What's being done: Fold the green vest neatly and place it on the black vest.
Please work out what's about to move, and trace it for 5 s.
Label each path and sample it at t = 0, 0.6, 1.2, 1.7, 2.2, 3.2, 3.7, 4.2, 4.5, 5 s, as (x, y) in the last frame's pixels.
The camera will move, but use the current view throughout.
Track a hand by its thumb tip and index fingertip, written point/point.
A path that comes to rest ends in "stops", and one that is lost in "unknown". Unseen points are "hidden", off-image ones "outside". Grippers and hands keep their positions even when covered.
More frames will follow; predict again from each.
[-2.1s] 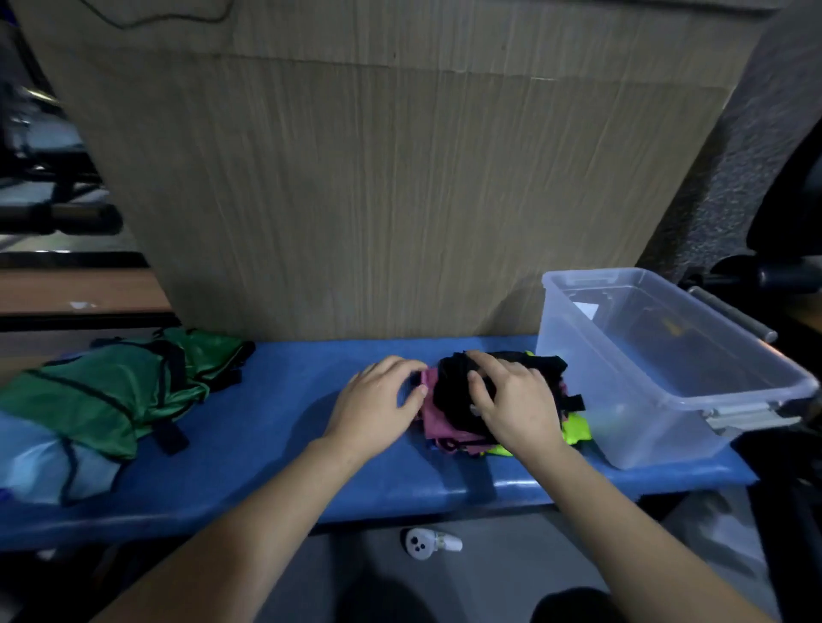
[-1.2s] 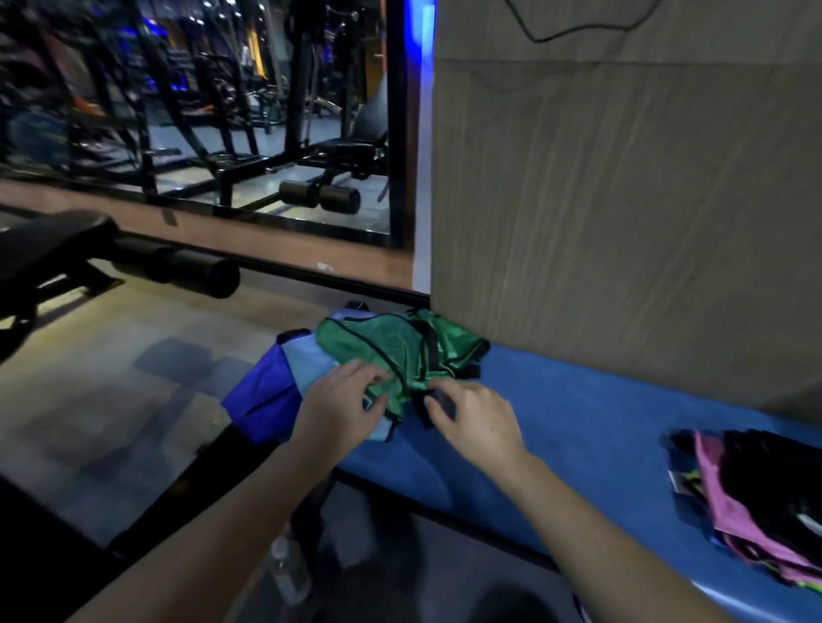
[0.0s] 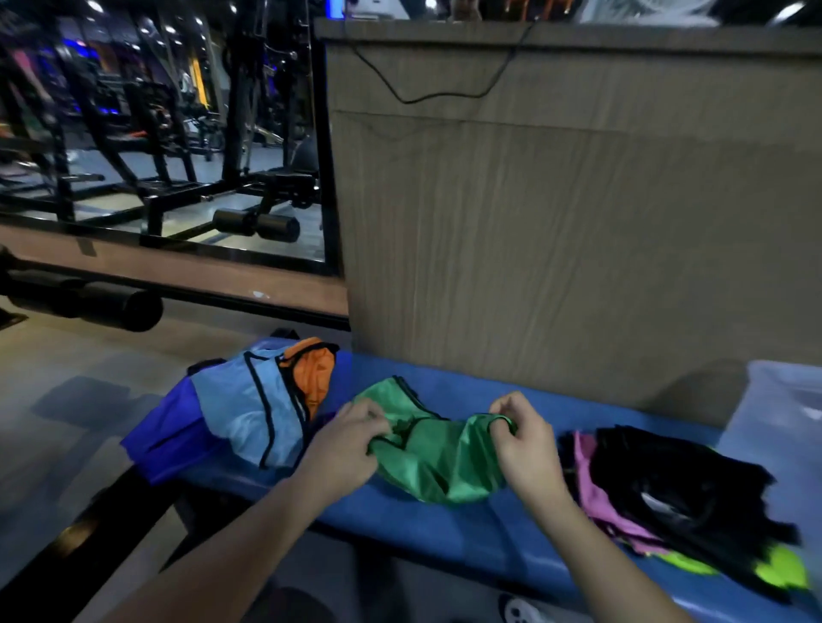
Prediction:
green vest: (434, 450) (485, 504) (464, 504) (468, 470) (496, 447) (525, 419) (554, 404) (559, 378) (583, 396) (549, 411)
left hand: (368, 452)/(387, 439) (458, 555)/(482, 529) (403, 410)/(388, 405) (457, 350)/(453, 345) (528, 301)/(516, 244) (664, 182)/(685, 82) (561, 288)/(556, 259) (555, 431)/(519, 373) (623, 448)/(609, 425) (592, 210)/(622, 222)
right hand: (496, 424)/(491, 420) (547, 510)/(545, 495) (472, 479)/(481, 443) (453, 380)/(466, 369) (523, 320)/(523, 271) (725, 129)/(692, 136) (717, 30)/(679, 36) outside (791, 42)/(754, 66) (660, 195)/(655, 193)

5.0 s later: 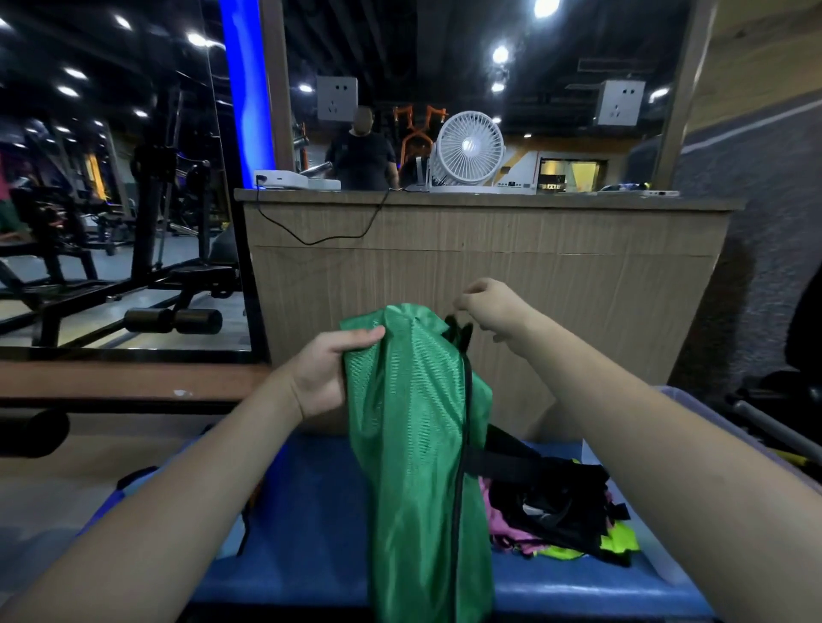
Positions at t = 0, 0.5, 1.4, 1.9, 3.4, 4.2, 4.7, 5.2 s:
green vest: (421, 450) (396, 429) (414, 444) (420, 394) (415, 440) (386, 484) (388, 469) (383, 496)
left hand: (393, 336)/(415, 336) (376, 313)/(399, 317) (403, 337)/(421, 349) (383, 329)/(392, 324) (372, 336)/(360, 345) (341, 367)/(334, 371) (360, 402)/(359, 400) (329, 528)/(344, 524)
right hand: (459, 302)/(460, 299) (437, 315)/(427, 330) (435, 358)/(441, 325) (481, 339)/(492, 310) (460, 369)/(476, 368) (437, 392)/(442, 403) (426, 420)/(431, 420) (433, 513)/(422, 502)

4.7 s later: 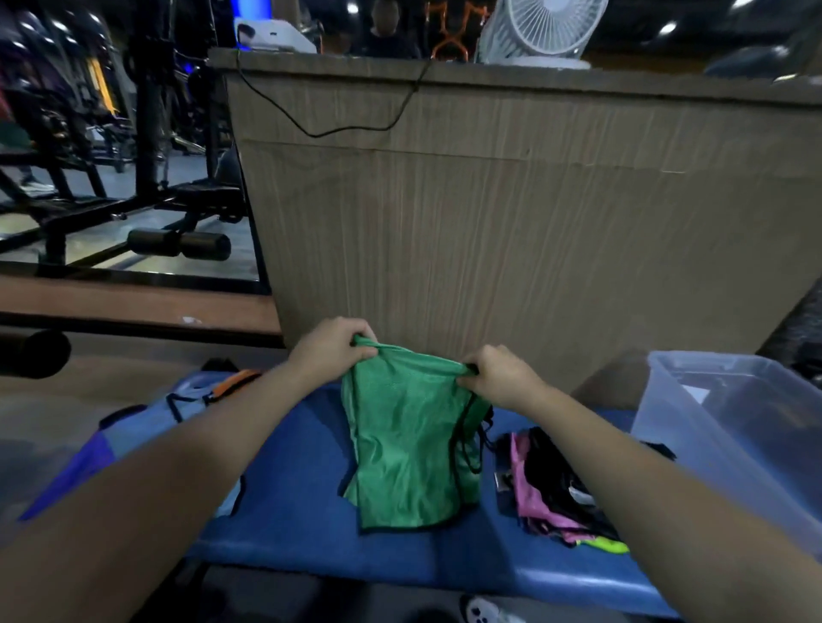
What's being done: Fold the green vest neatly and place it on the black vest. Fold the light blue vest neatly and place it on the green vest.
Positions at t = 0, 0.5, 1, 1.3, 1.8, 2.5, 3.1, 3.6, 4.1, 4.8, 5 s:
green vest: (408, 434) (399, 460) (401, 464) (404, 466) (459, 440) (601, 454) (611, 473) (600, 474) (590, 477) (571, 476) (571, 476)
left hand: (377, 352)/(377, 350) (337, 490)/(354, 487) (380, 455)/(362, 440) (382, 470)/(375, 453) (414, 426)/(443, 438) (564, 430)/(550, 422) (582, 445)/(569, 395) (595, 483)/(575, 440) (598, 487)/(572, 445) (376, 453)/(374, 426) (298, 452)/(297, 426)
right hand: (457, 379)/(463, 380) (458, 484)/(445, 469) (436, 467)/(470, 423) (446, 470)/(442, 446) (480, 429)/(463, 393) (644, 434)/(644, 410) (612, 446)/(623, 418) (598, 474)/(599, 445) (602, 474)/(594, 445) (418, 470)/(420, 447) (343, 468)/(348, 446)

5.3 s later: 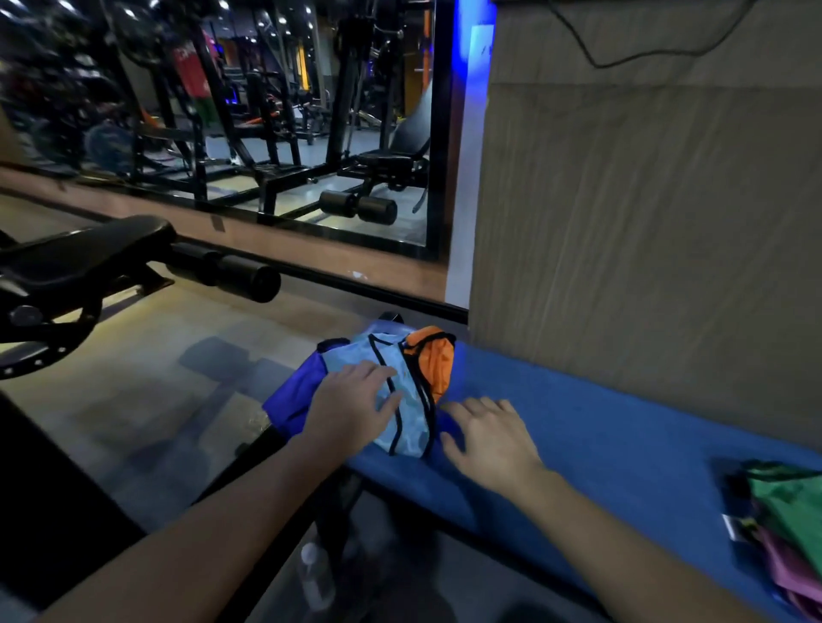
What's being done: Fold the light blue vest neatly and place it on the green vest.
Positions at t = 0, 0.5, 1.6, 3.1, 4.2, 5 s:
light blue vest: (385, 392) (372, 383) (478, 440) (556, 532) (718, 433) (809, 469)
left hand: (397, 394)/(389, 377) (368, 390)/(338, 345) (531, 431)/(548, 425) (564, 451)/(580, 446) (781, 277)/(795, 276) outside/(819, 442)
right hand: (447, 433)/(447, 411) (384, 434)/(394, 422) (515, 442)/(526, 407) (555, 481)/(552, 463) outside outside

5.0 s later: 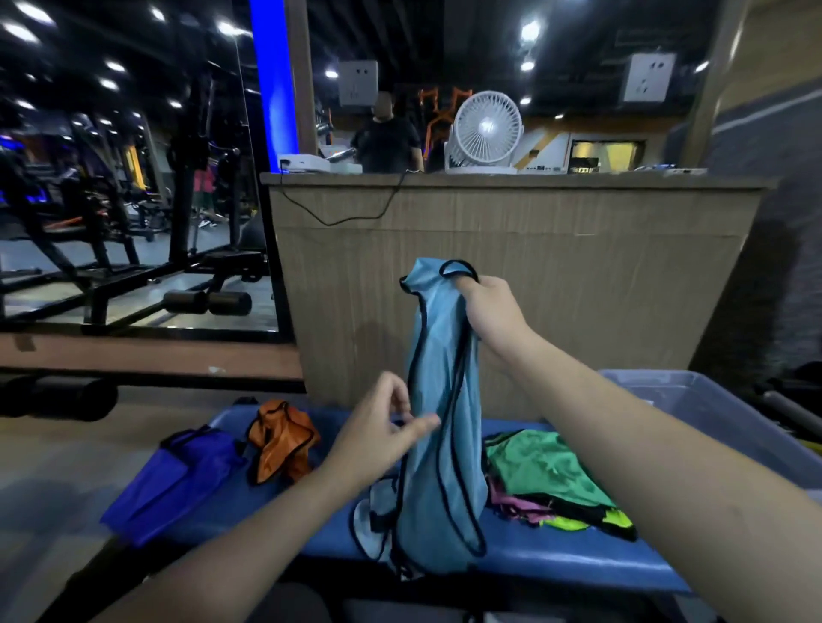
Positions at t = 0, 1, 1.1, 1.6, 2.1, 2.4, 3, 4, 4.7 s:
light blue vest: (441, 424) (425, 392) (429, 390) (447, 429) (446, 432) (429, 443) (442, 463) (435, 460) (431, 368)
left hand: (437, 415)/(405, 406) (471, 505)/(476, 428) (445, 479)/(450, 447) (436, 390)/(457, 395) (395, 358)/(395, 356) (409, 336)/(415, 335) (464, 372)/(440, 322) (426, 332)/(415, 341) (369, 190)/(366, 195)
right hand: (454, 281)/(450, 294) (449, 254)/(428, 259) (457, 252)/(438, 258) (474, 277)/(454, 280) (459, 318)/(436, 317) (430, 327)/(415, 346) (434, 361)/(430, 361) (448, 378)/(429, 367) (490, 307)/(474, 309)

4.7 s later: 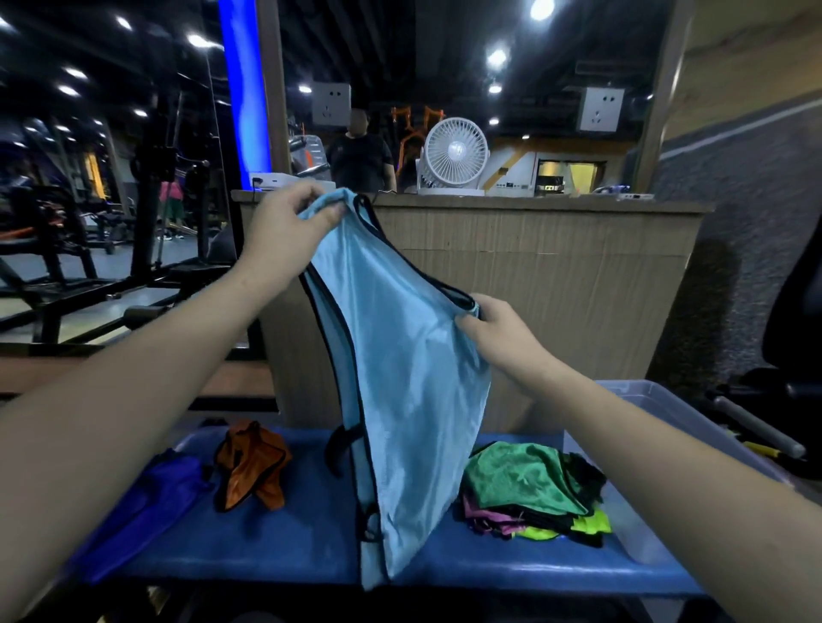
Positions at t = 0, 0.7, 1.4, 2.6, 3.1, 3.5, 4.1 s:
light blue vest: (405, 379) (405, 412) (531, 387) (314, 496) (332, 505) (384, 523) (407, 553)
left hand: (343, 204)/(340, 210) (328, 225)/(323, 234) (460, 216)/(461, 222) (216, 428)/(217, 436) (280, 408)/(283, 409) (389, 460)/(398, 451) (389, 496)/(389, 499)
right hand: (462, 319)/(447, 321) (449, 324)/(457, 348) (563, 298)/(555, 315) (304, 425)/(307, 435) (314, 441)/(310, 457) (384, 432)/(366, 460) (446, 550)/(455, 553)

